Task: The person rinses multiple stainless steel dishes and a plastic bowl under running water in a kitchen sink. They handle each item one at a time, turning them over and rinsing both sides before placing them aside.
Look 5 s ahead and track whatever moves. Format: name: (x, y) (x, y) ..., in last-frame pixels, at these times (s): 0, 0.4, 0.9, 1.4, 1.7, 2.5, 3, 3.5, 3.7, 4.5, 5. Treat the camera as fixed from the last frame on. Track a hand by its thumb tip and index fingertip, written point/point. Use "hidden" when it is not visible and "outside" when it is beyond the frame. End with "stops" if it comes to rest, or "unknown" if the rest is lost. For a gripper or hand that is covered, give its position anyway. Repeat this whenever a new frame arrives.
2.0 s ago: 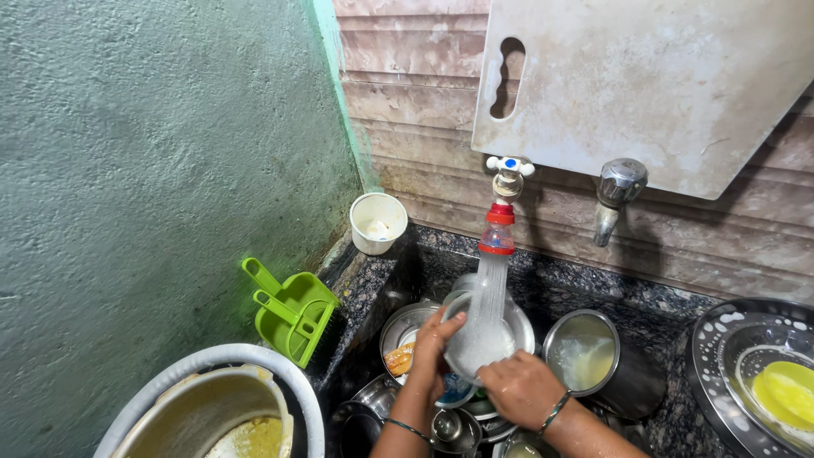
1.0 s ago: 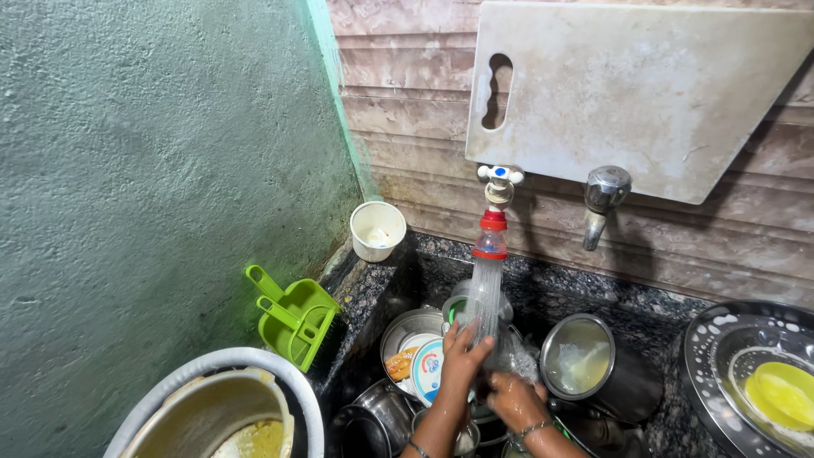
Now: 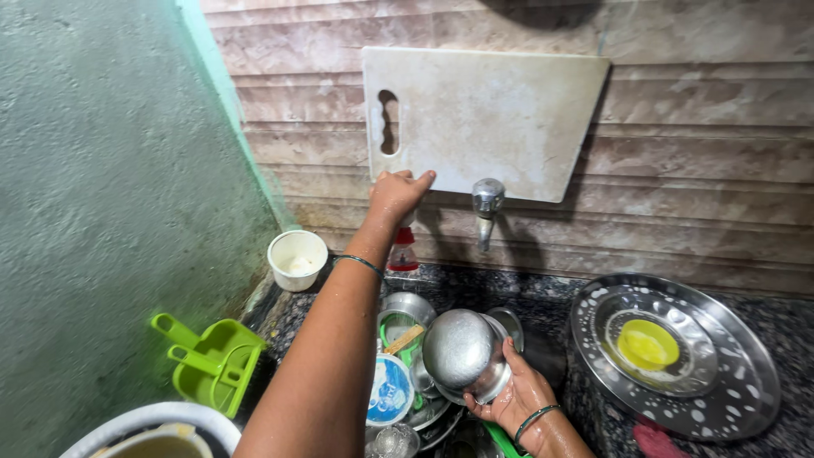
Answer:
small steel bowl: (464, 354) (488, 350) (519, 341) outside outside outside hidden hidden hidden hidden hidden
small yellow plastic bowl: (647, 345) (647, 345) (647, 345) (647, 345) (647, 345) (647, 345) (624, 327) (489, 350) (451, 371) (407, 322) (412, 329)
left hand: (434, 169)/(415, 188) (414, 300)/(396, 284) (488, 349)/(482, 347) (692, 351)/(672, 326) (760, 368)/(749, 348) (692, 368)/(691, 354) (537, 362)/(538, 353) (459, 360)/(465, 359) (425, 352)/(438, 357) (383, 308)/(400, 313) (389, 314)/(416, 320)
right hand: (510, 338)/(486, 352) (520, 337)/(505, 342) (556, 334)/(546, 335) outside outside outside (623, 349)/(627, 337) (507, 356)/(503, 342) (458, 357)/(455, 345) (405, 200)/(390, 176) (412, 308)/(418, 295)

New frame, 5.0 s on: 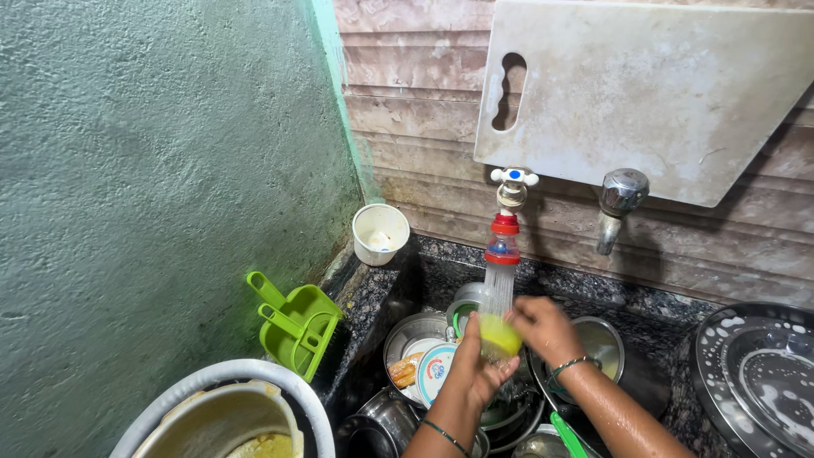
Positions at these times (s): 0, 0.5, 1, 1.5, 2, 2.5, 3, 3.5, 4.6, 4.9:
small yellow plastic bowl: (499, 336) (477, 340) (482, 339) (493, 337) (498, 345) (495, 353) (488, 340) (520, 371) outside outside
left hand: (472, 314)/(499, 324) (457, 314)/(485, 325) (470, 311)/(497, 322) (475, 321)/(489, 322) (461, 326)/(486, 335) (475, 325)/(494, 326) (468, 312)/(483, 315) (542, 195)/(528, 179) (698, 363)/(656, 327) outside/(785, 401)
right hand: (502, 313)/(510, 301) (495, 377)/(476, 364) (499, 374)/(477, 335) (515, 314)/(501, 327) (504, 321)/(491, 311) (499, 382)/(498, 366) (494, 351)/(483, 348) (534, 356)/(525, 346) outside outside

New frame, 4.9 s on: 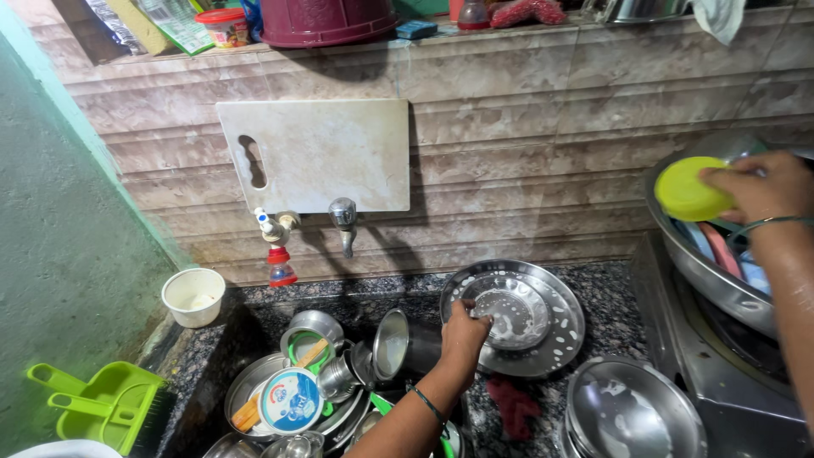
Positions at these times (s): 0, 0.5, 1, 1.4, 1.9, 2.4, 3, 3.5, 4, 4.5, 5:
small yellow plastic bowl: (693, 188) (747, 222) hidden hidden hidden hidden hidden hidden hidden hidden hidden
small steel plate: (509, 313) (509, 313) (514, 305) (522, 303) (360, 360) (311, 332) (321, 330) (328, 343) (331, 349) (324, 340) (341, 343)
left hand: (491, 318)/(470, 303) (482, 334)/(463, 325) (414, 353)/(410, 349) (382, 365)/(384, 359) (316, 366)/(345, 364) (262, 350)/(281, 343) (256, 341)/(290, 337) (265, 349)/(293, 353) (270, 368)/(293, 363) (256, 331)/(269, 323) (274, 351)/(285, 348)
right hand: (707, 175)/(731, 172) (639, 182)/(634, 183) (484, 324)/(484, 324) (481, 303)/(485, 304) (357, 410)/(357, 390) (303, 258)/(302, 239) (303, 227)/(291, 203) (372, 337)/(377, 327) (363, 334)/(367, 330) (364, 353)/(360, 352) (377, 345)/(380, 334)

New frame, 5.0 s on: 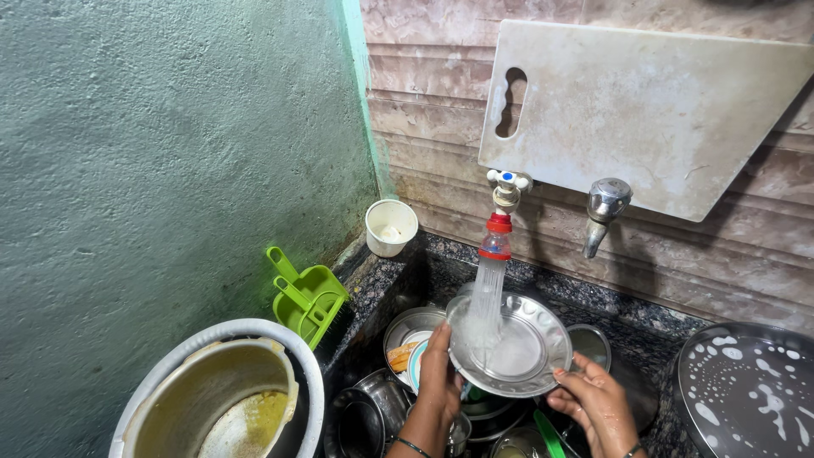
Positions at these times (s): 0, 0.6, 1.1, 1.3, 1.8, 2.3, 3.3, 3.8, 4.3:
small steel plate: (509, 343) (496, 338) (500, 345) (490, 338) (463, 324) (484, 351) (475, 337) (488, 356) (515, 363)
left hand: (445, 326)/(452, 324) (434, 336)/(442, 334) (440, 313)/(457, 310) (435, 304)/(449, 299) (416, 296)/(431, 297) (426, 324)/(441, 321) (427, 317)/(437, 312) (438, 327)/(448, 321) (473, 322)/(485, 320)
right hand: (559, 373)/(561, 358) (544, 362)/(552, 339) (561, 358)/(553, 351) (515, 330)/(532, 314) (447, 392)/(443, 361) (536, 365)/(536, 338) (475, 402)/(473, 397) (491, 355)/(489, 343) (567, 361)/(561, 356)

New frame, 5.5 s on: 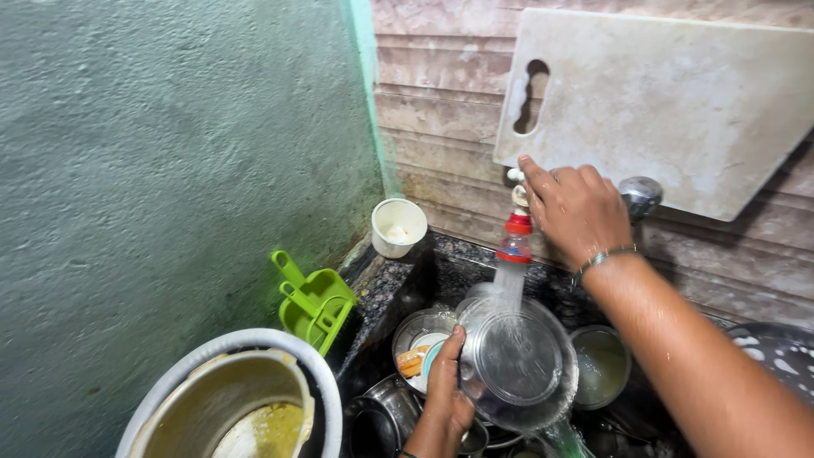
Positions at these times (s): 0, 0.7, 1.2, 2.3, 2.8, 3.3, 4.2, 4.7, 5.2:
small steel plate: (515, 363) (513, 360) (531, 371) outside hidden hidden hidden hidden hidden
large rimmed steel plate: (776, 356) (776, 356) (776, 356) (776, 356) (776, 356) (776, 356) outside outside (595, 449)
left hand: (458, 329)/(472, 333) (445, 331)/(469, 329) (459, 346)/(476, 337) (601, 367)/(606, 359) outside outside (529, 370)/(529, 359) (509, 375)/(517, 370) (481, 383)/(471, 368)
right hand: (533, 193)/(527, 169) (559, 258)/(571, 248) (602, 378)/(594, 391) outside unknown

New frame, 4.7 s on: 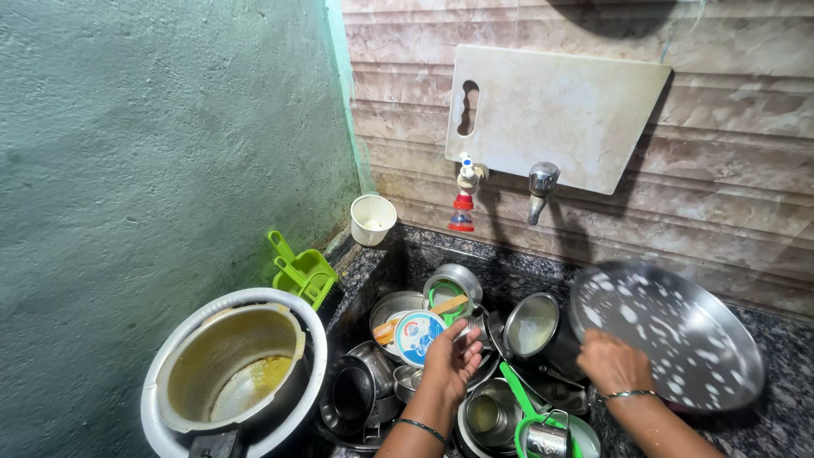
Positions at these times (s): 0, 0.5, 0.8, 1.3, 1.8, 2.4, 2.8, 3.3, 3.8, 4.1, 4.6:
large rimmed steel plate: (666, 336) (506, 333) (470, 334) (468, 306) (468, 310) (486, 317) (484, 316) (469, 334) (488, 324) (478, 342) (454, 335)
left hand: (459, 324)/(467, 322) (436, 326)/(430, 320) (401, 324)/(404, 315) (390, 298)/(395, 293) (390, 303)/(401, 305) (400, 309)/(413, 311) (406, 305)/(411, 306) (395, 307)/(402, 314) (424, 333)/(440, 342) (393, 330)/(419, 329) (382, 310)/(404, 309)
right hand: (589, 351)/(594, 350) (463, 392)/(469, 390) (469, 298)/(466, 285) (462, 181)/(478, 169) (475, 179)/(463, 155) (417, 341)/(415, 307) (421, 304)/(435, 272) (451, 407)/(456, 398) (516, 322)/(522, 306) (534, 335)/(527, 331) (456, 292)/(479, 277)

